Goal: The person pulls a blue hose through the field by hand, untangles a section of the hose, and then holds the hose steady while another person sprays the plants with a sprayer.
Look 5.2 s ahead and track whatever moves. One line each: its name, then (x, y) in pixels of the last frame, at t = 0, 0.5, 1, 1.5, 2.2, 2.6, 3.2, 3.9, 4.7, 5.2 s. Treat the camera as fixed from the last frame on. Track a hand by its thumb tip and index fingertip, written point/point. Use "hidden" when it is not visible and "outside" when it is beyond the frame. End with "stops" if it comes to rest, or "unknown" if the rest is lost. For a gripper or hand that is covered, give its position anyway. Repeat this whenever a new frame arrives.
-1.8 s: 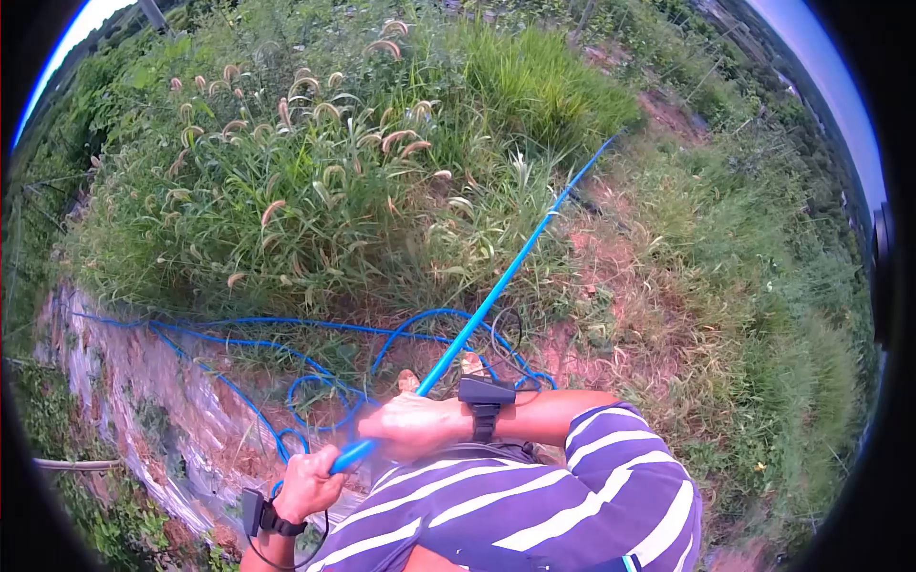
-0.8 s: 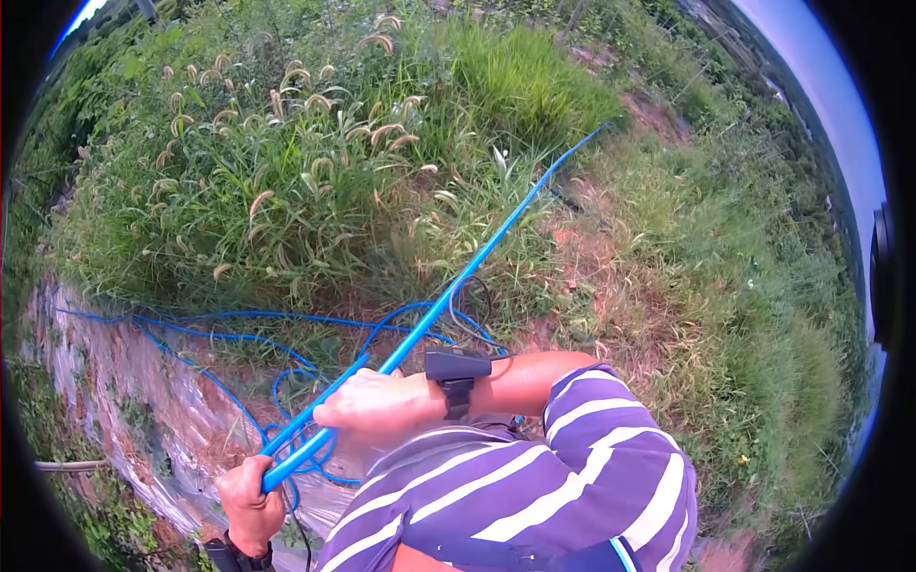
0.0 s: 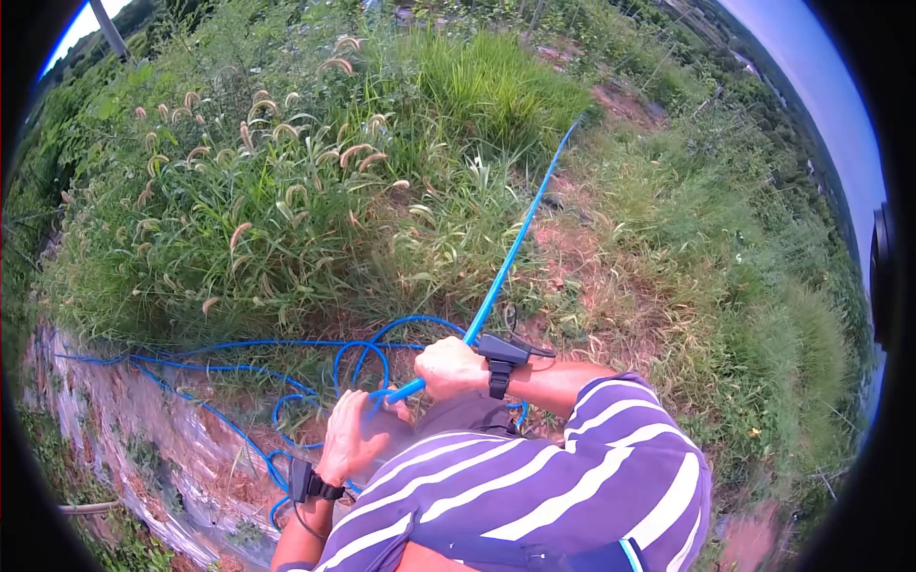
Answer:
long blue hose: (405, 390) (440, 407) (452, 370) (474, 384) (349, 468) (366, 401) (373, 475) (371, 426) (339, 404) (340, 462)
left hand: (382, 437)/(362, 394) (442, 421)/(429, 416) (373, 464)/(357, 462) (460, 421)/(464, 390) (357, 489)/(340, 474) (245, 517)/(239, 512) (374, 490)/(354, 493) (328, 471)/(284, 430) (204, 533)/(174, 514) (324, 480)/(317, 475)
right hand: (438, 381)/(439, 377) (459, 416)/(459, 402) (509, 320)/(509, 316) (494, 393)/(493, 385) (384, 461)/(385, 446) (485, 312)/(492, 308) (421, 471)/(417, 456) (415, 414)/(408, 405) (454, 329)/(457, 324) (394, 455)/(392, 442)

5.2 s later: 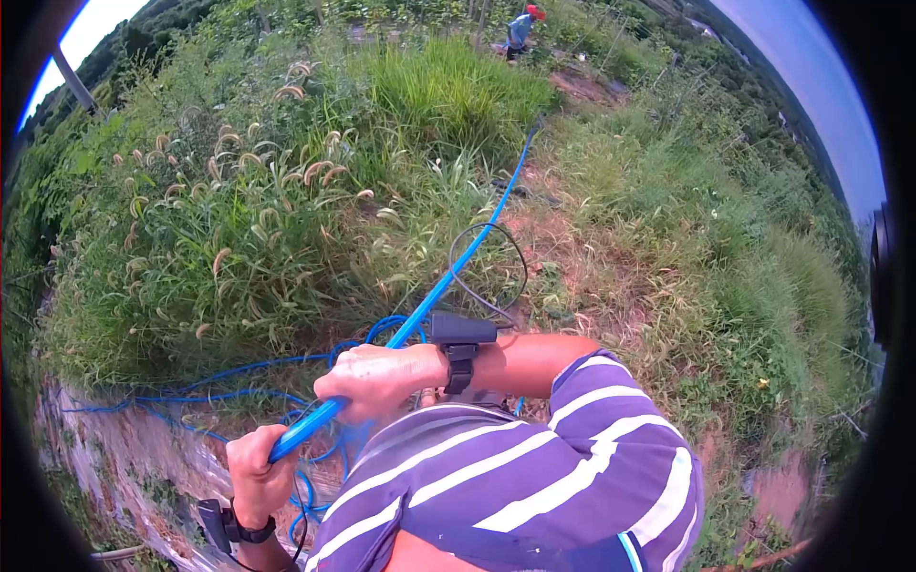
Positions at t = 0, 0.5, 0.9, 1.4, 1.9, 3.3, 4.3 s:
long blue hose: (306, 426) (301, 369) (324, 440) (298, 394) (285, 436) (324, 405) (314, 399)
left hand: (294, 446)/(287, 440) (195, 505)/(176, 490) (341, 454)/(338, 437) (136, 520)/(131, 517) (278, 453)/(275, 444) (180, 528)/(172, 522) (246, 500)/(204, 476)
right hand: (355, 417)/(353, 405) (424, 314)/(426, 312) (344, 439)/(334, 428) (419, 308)/(423, 304) (320, 433)/(315, 421) (431, 321)/(433, 319) (371, 360)/(371, 356)

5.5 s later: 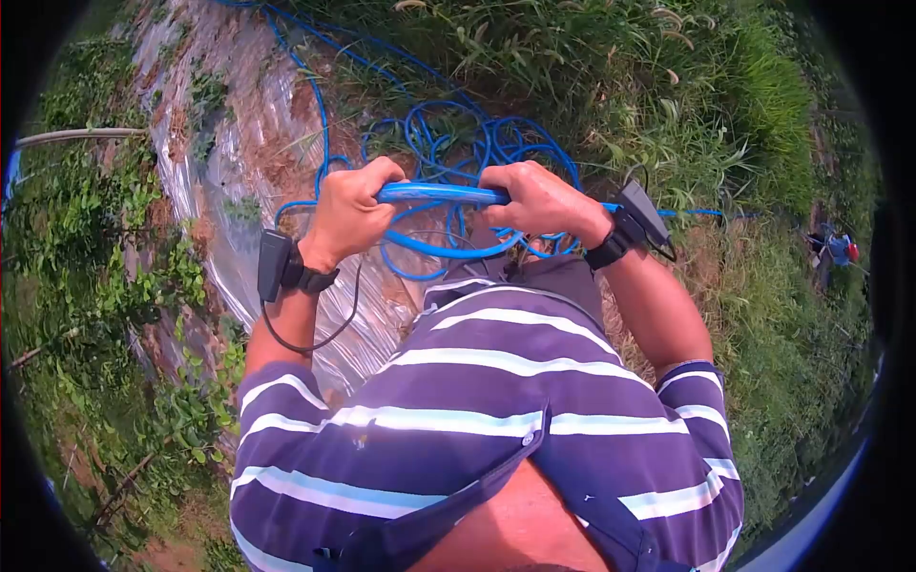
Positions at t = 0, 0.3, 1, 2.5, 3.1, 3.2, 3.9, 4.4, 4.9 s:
long blue hose: (441, 193) (424, 231) (473, 222) (146, 336) (195, 265) (179, 265) (145, 254) (131, 281) (165, 276)
left hand: (391, 197)/(397, 181) (250, 220)/(242, 220) (292, 289)/(290, 286) (106, 355)/(101, 353) (195, 279)/(189, 255) (184, 269)/(182, 255) (83, 272)/(83, 272) (72, 294)/(72, 294) (150, 287)/(142, 260)
right hand: (489, 218)/(496, 205) (611, 236)/(615, 230) (583, 283)/(597, 283) (263, 322)/(279, 327) (192, 274)/(200, 264) (168, 280)/(179, 270) (55, 159)/(58, 129) (208, 280)/(214, 272) (182, 293)/(187, 285)

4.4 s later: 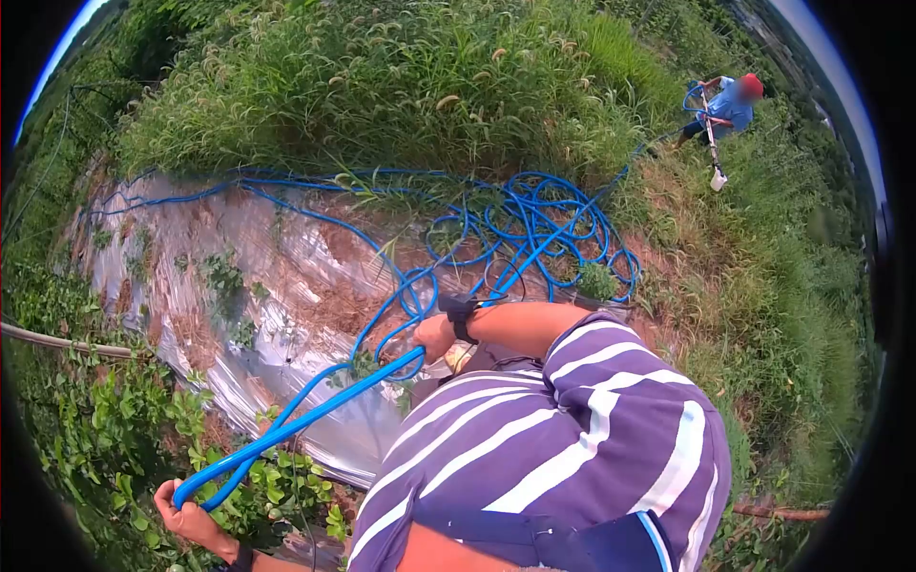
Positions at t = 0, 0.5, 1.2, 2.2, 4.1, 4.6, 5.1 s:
long blue hose: (312, 415) (404, 352) (370, 376) (412, 333) (436, 360) (435, 373) (429, 385)
left hand: (173, 483)/(172, 483) (366, 396)/(341, 357) (365, 409)/(359, 410) (357, 386)/(351, 387) (414, 388)/(407, 392) (418, 397)/(413, 399) (420, 399)/(414, 398)
right hand: (432, 363)/(429, 355) (453, 345)/(453, 334) (273, 214)/(271, 180) (470, 333)/(465, 332) (629, 394)/(629, 394) (557, 333)/(554, 335) (535, 341)/(532, 338)

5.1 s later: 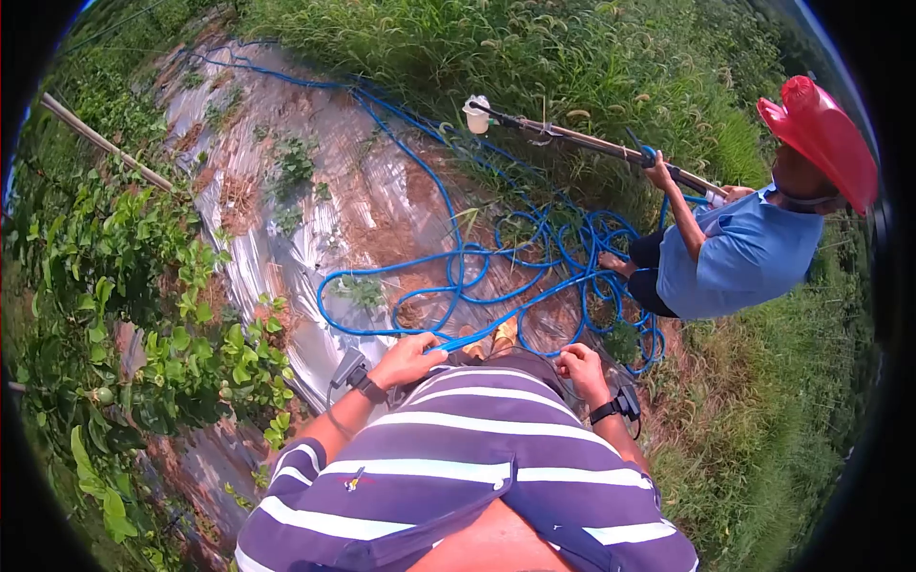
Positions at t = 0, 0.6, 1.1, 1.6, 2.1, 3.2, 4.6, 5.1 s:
long blue hose: (458, 343) (464, 340) (452, 304) (484, 258) (497, 247) (373, 144) (234, 39) (212, 47)
left hand: (444, 351)/(437, 348) (446, 354)/(443, 355) (414, 343)/(407, 332) (420, 300)/(412, 297) (436, 285)/(427, 281) (334, 181)/(330, 188) (218, 66)/(216, 74) (200, 68)/(199, 75)
right hand: (564, 355)/(562, 352) (484, 347)/(477, 316) (502, 294)/(516, 284) (562, 253)/(572, 250) (567, 239)/(575, 238) (428, 124)/(438, 125) (252, 17)/(256, 16) (226, 27)/(229, 26)

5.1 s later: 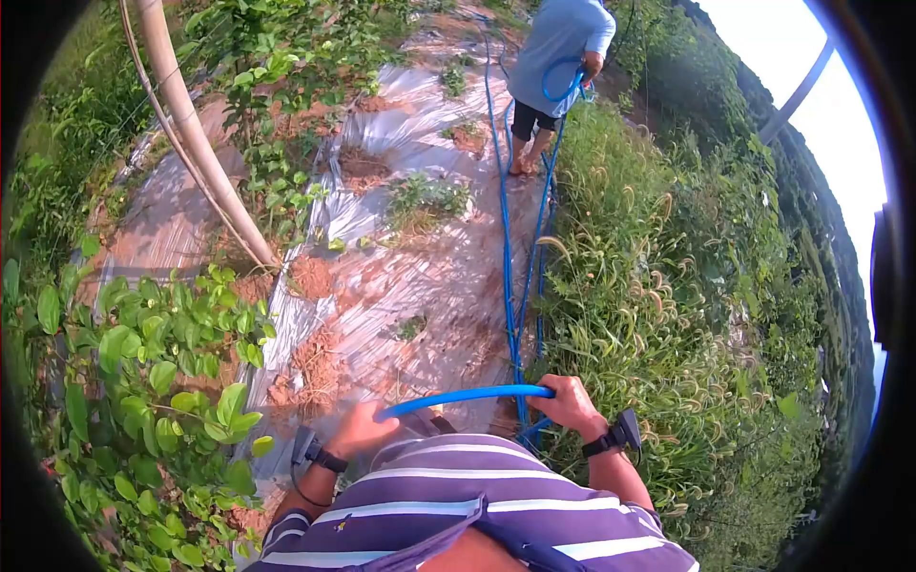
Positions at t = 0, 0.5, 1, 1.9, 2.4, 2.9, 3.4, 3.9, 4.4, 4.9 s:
long blue hose: (467, 395) (459, 256) (473, 141) (465, 78) (458, 57) (457, 20) outside outside outside outside
left hand: (397, 421)/(384, 420) (408, 277)/(400, 281) (442, 149)/(433, 155) (444, 75)/(440, 80) (441, 48)/(439, 52) (441, 13)/(438, 16) outside outside outside outside
right hand: (531, 400)/(539, 396) (519, 262)/(525, 259) (516, 141)/(518, 141) (500, 73)/(500, 72) (484, 61)/(485, 62) (482, 24)/(483, 24) outside (509, 4)/(512, 3) (533, 2)/(538, 2) (529, 4)/(532, 4)

